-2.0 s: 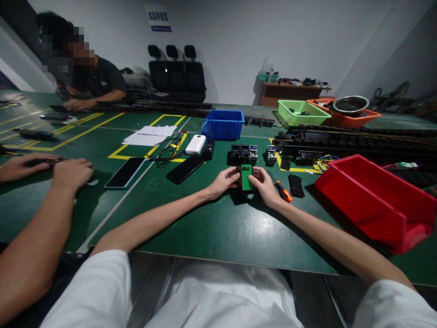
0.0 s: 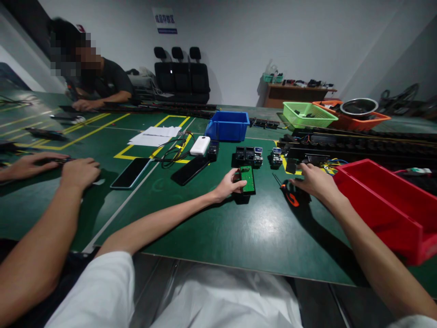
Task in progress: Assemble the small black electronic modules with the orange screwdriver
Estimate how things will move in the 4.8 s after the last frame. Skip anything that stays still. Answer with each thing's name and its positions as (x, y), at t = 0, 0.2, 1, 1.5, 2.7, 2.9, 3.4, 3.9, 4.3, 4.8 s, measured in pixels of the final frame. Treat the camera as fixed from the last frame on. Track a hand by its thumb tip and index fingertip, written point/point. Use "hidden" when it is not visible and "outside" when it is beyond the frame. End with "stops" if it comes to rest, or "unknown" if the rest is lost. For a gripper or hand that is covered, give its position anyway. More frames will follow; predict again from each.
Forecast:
flat black cover plate: (303, 188) (303, 188) (302, 178) (284, 175) (265, 179) (263, 178) (254, 187) stops
left hand: (247, 181)/(245, 172) (247, 182)/(245, 172) (247, 182)/(245, 171) (247, 182)/(242, 168) (246, 183)/(242, 171) (249, 188)/(247, 172) (251, 192)/(248, 178) (252, 193)/(252, 180) stops
right hand: (288, 177)/(293, 169) (293, 187)/(304, 176) (296, 182)/(304, 175) (284, 181)/(281, 174) (261, 183)/(265, 174) (262, 184)/(262, 173) (257, 194)/(256, 185) stops

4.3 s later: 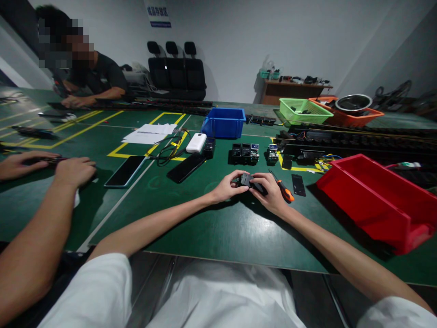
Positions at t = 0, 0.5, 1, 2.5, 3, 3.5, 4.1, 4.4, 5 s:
black electronic module with green circuit board: (247, 183) (245, 183) (245, 183) (243, 191) (240, 182) (241, 183) (238, 185) (238, 186) (236, 189)
flat black cover plate: (249, 182) (248, 182) (248, 182) (239, 185) (245, 181) (248, 185) (244, 186) (245, 186) (242, 193)
left hand: (249, 188)/(249, 175) (249, 191)/(249, 176) (249, 191)/(249, 176) (244, 178)/(254, 183) (242, 177)/(247, 173) (245, 181)/(245, 169) (243, 181)/(243, 171) (242, 181)/(243, 172) (244, 182)/(242, 166)
right hand: (252, 190)/(250, 182) (253, 190)/(249, 183) (253, 190)/(248, 183) (251, 194)/(248, 184) (251, 192)/(253, 171) (243, 202)/(251, 175) (243, 206)/(247, 178) (243, 207)/(246, 179) (243, 208)/(243, 182)

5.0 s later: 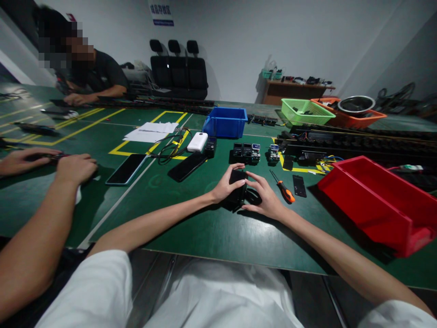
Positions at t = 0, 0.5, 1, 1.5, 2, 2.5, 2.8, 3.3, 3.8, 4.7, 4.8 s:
black electronic module with green circuit board: (237, 189) (237, 188) (238, 189) (238, 189) (238, 189) (237, 188) (238, 189) (236, 187) (234, 183) stops
flat black cover plate: (243, 193) hidden hidden hidden hidden hidden hidden (242, 189) (239, 187) stops
orange and black screwdriver: (285, 191) (285, 191) (285, 191) (285, 191) (285, 191) (285, 191) (285, 191) (285, 191) (275, 182) (268, 177) (267, 179)
left hand: (246, 182)/(244, 166) (248, 183)/(246, 172) (249, 185)/(248, 173) (250, 185)/(249, 173) (249, 184)/(248, 173) (249, 183)/(248, 173) (249, 183)/(249, 173) (246, 180)/(246, 172) (243, 178)/(243, 169) (240, 175)/(240, 167) (240, 175)/(240, 167)
right hand: (244, 208)/(244, 182) (244, 203)/(244, 182) (243, 208)/(245, 179) (244, 208)/(245, 179) (243, 207)/(245, 178) (244, 207)/(245, 179) (244, 207)/(246, 179) (263, 183)/(264, 173) (271, 184)/(268, 180) (265, 176)/(263, 178) (264, 178)/(263, 180)

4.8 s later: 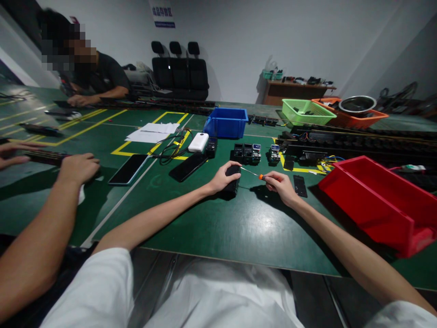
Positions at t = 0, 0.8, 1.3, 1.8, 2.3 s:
orange and black screwdriver: (268, 179) (268, 180) (270, 178) (269, 172) (266, 169)
right hand: (265, 178)/(263, 180) (264, 179)/(264, 181) (267, 180)/(265, 175) (269, 173)/(272, 171) (269, 168)/(271, 166)

